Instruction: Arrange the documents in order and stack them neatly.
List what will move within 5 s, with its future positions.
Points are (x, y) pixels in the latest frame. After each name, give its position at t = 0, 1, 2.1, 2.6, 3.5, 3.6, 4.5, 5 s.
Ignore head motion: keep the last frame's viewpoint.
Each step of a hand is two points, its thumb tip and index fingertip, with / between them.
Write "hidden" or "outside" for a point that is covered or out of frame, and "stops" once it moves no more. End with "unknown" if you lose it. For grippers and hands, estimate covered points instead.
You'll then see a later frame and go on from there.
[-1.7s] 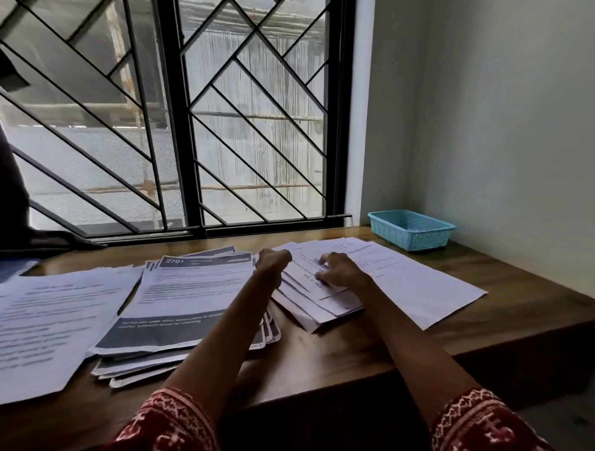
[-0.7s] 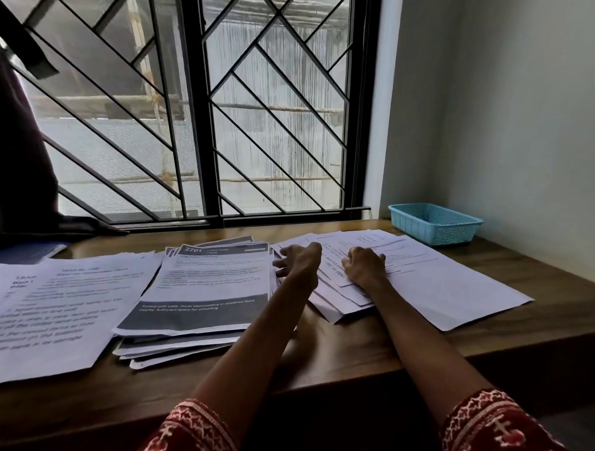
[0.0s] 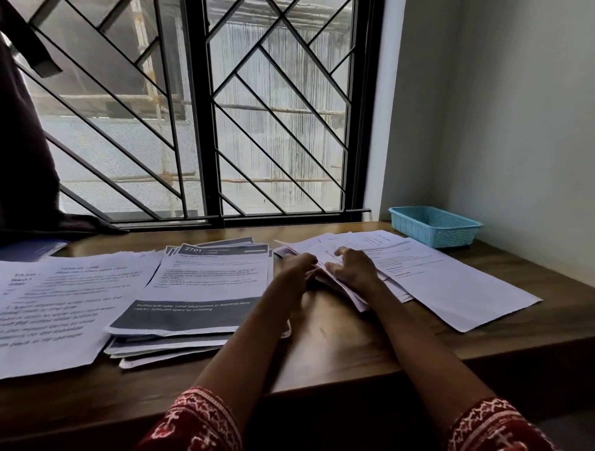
large-print task instruction sheet: (321, 276) (326, 283) (283, 200) (182, 176) (1, 231) (9, 243) (13, 329) (81, 301)
left hand: (315, 263)/(313, 260) (298, 267)/(291, 258) (260, 223)/(249, 226) (141, 167)/(134, 162) outside outside (92, 292)/(54, 278) (291, 260)/(288, 265)
right hand: (326, 261)/(336, 252) (307, 277)/(321, 263) (314, 215)/(319, 202) (262, 182)/(291, 164) (135, 194)/(137, 196) (137, 203)/(142, 204) (146, 254)/(138, 250) (313, 242)/(303, 236)

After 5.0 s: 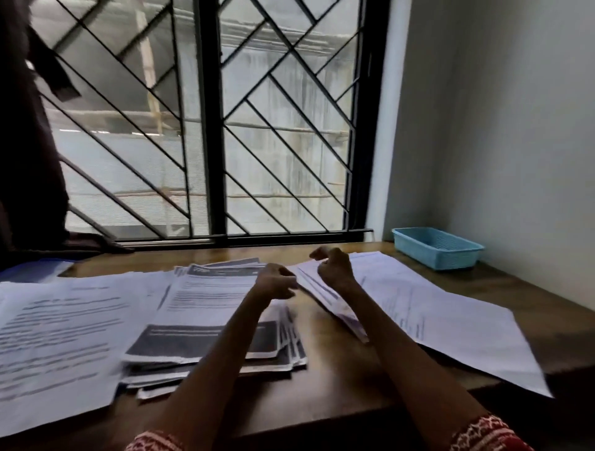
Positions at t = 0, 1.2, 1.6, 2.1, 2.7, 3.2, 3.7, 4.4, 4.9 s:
stack of white printed documents: (381, 293) (308, 292) (319, 302) (317, 300) (306, 291) (302, 317) (313, 296) (314, 300) (302, 302)
white printed sheet: hidden (411, 278) (411, 278) (399, 275) (423, 225) (347, 258) (331, 275) (338, 288) (315, 293)
left hand: (301, 283)/(299, 289) (279, 273)/(270, 269) (281, 279)/(275, 272) (279, 277)/(277, 269) (266, 276)/(262, 269) (269, 263)/(265, 269) (274, 286)/(270, 272) (287, 278)/(280, 271) (263, 288)/(266, 282)
right hand: (322, 265)/(312, 258) (364, 261)/(366, 258) (390, 276)/(428, 270) (383, 282)/(409, 269) (420, 235)/(437, 241) (345, 260)/(359, 252) (344, 252)/(362, 251) (348, 272)/(348, 270) (373, 282)/(402, 274)

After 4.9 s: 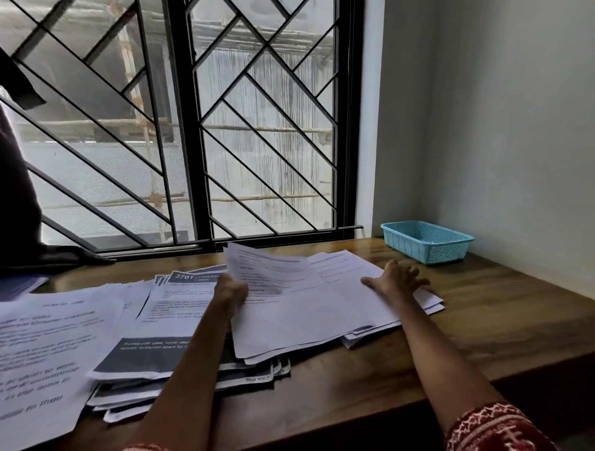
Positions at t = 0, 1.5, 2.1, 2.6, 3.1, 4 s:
white printed sheet: (358, 284) (323, 262) (293, 291) (293, 294) hidden hidden
white printed sheet: hidden hidden (365, 285) (365, 276) (379, 229) (307, 295)
left hand: (247, 293)/(250, 286) (244, 261)/(233, 275) (258, 287)/(251, 278) (253, 289)/(251, 279) (249, 290)/(248, 280) (242, 274)/(242, 279)
right hand: (363, 279)/(393, 270) (358, 257)/(357, 258) (368, 277)/(394, 269) (398, 264)/(393, 263) (415, 247)/(414, 247) (343, 280)/(340, 274)

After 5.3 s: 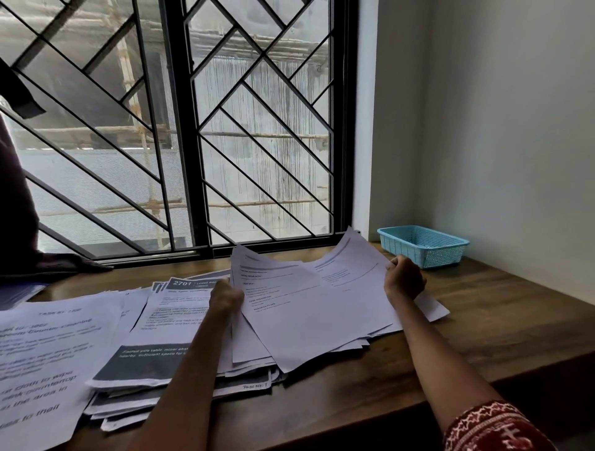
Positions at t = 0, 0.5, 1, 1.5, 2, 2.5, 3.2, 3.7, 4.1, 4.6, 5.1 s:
stack of white printed documents: (293, 312) (292, 313) (292, 313) (288, 318) (293, 314) (294, 313) (293, 314) (293, 314) (292, 325) (294, 316) (292, 315)
white printed sheet: (358, 274) (367, 247) (394, 239) (316, 285) (293, 308) hidden hidden hidden hidden hidden hidden
white printed sheet: hidden hidden hidden hidden (358, 287) (357, 279) (377, 236) (391, 227) (305, 293) (294, 310) hidden
few white printed sheets: hidden hidden hidden hidden hidden hidden hidden hidden hidden (355, 289) (351, 268)
left hand: (240, 295)/(240, 286) (238, 293)/(239, 284) (231, 295)/(233, 289) (236, 293)/(241, 288) (241, 299)/(245, 289) (246, 296)/(248, 286) (244, 297)/(246, 286) (241, 299)/(242, 288) (238, 266)/(236, 283) (244, 298)/(247, 288) (238, 295)/(237, 285)
right hand: (396, 266)/(394, 265) (417, 249)/(413, 247) (432, 269)/(431, 263) (357, 274)/(352, 272) (369, 273)/(382, 269) (384, 274)/(386, 271) (419, 252)/(416, 247) (423, 255)/(422, 255) (337, 281)/(328, 277) (352, 285)/(374, 278) (370, 272)/(377, 270)

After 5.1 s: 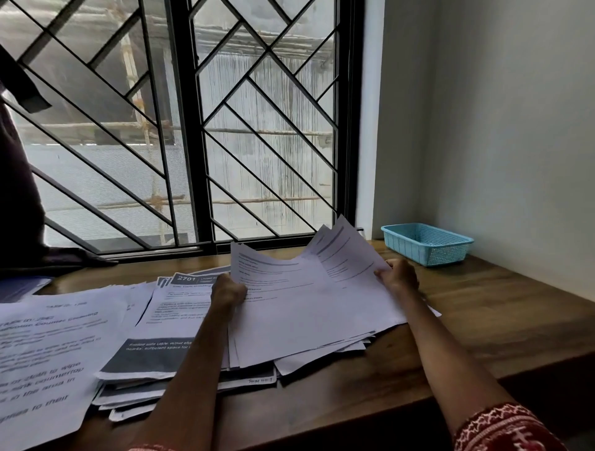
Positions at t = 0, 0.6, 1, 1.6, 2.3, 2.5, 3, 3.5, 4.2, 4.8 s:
stack of white printed documents: (296, 312) (296, 310) (296, 310) (295, 313) (286, 318) (286, 318) (296, 312) (296, 313) (299, 312) (309, 305)
few white printed sheets: (355, 265) (356, 263) (361, 255) (388, 223) (331, 270) (340, 268) (306, 300) hidden hidden hidden
white printed sheet: hidden hidden hidden hidden hidden hidden (363, 284) (362, 247) (367, 246) (309, 288)
left hand: (242, 291)/(241, 281) (242, 291)/(241, 280) (242, 292)/(240, 281) (239, 291)/(232, 284) (252, 288)/(225, 273) (248, 283)/(227, 275) (243, 298)/(215, 282) (244, 296)/(219, 280) (244, 295)/(218, 283) (264, 285)/(246, 279)
right hand: (374, 270)/(381, 267) (376, 269)/(379, 271) (401, 260)/(404, 262) (407, 255)/(411, 259) (362, 264)/(358, 261) (364, 261)/(365, 265) (366, 283)/(395, 269) (403, 256)/(404, 253) (375, 264)/(380, 261) (339, 293)/(348, 265)

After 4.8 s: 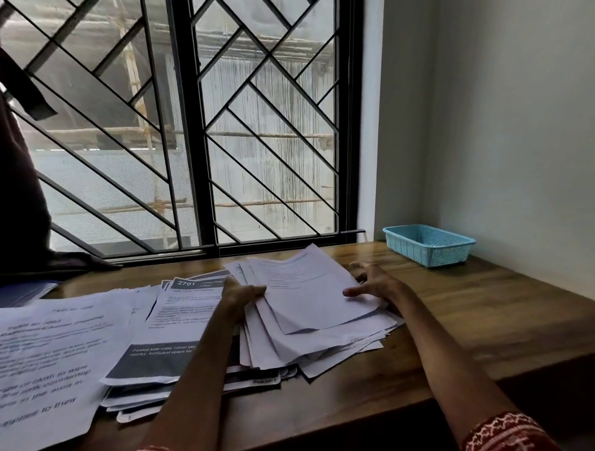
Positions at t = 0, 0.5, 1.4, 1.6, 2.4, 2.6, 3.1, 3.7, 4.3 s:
stack of white printed documents: (311, 307) (332, 265) (352, 229) (350, 231) (345, 207) (340, 221) (364, 268) (371, 264) (376, 267)
left hand: (267, 287)/(249, 282) (290, 248)/(272, 238) (299, 191)/(283, 187) (293, 221)/(285, 220) (297, 251)/(297, 243) (305, 268)/(304, 260) (328, 285)/(322, 279) (356, 273)/(329, 263) (232, 293)/(222, 283)
right hand: (341, 295)/(350, 267) (358, 248)/(363, 239) (380, 193)/(400, 181) (376, 214)/(384, 215) (377, 243)/(382, 239) (376, 260)/(386, 250) (397, 275)/(406, 258) (407, 272)/(415, 253) (295, 271)/(300, 267)

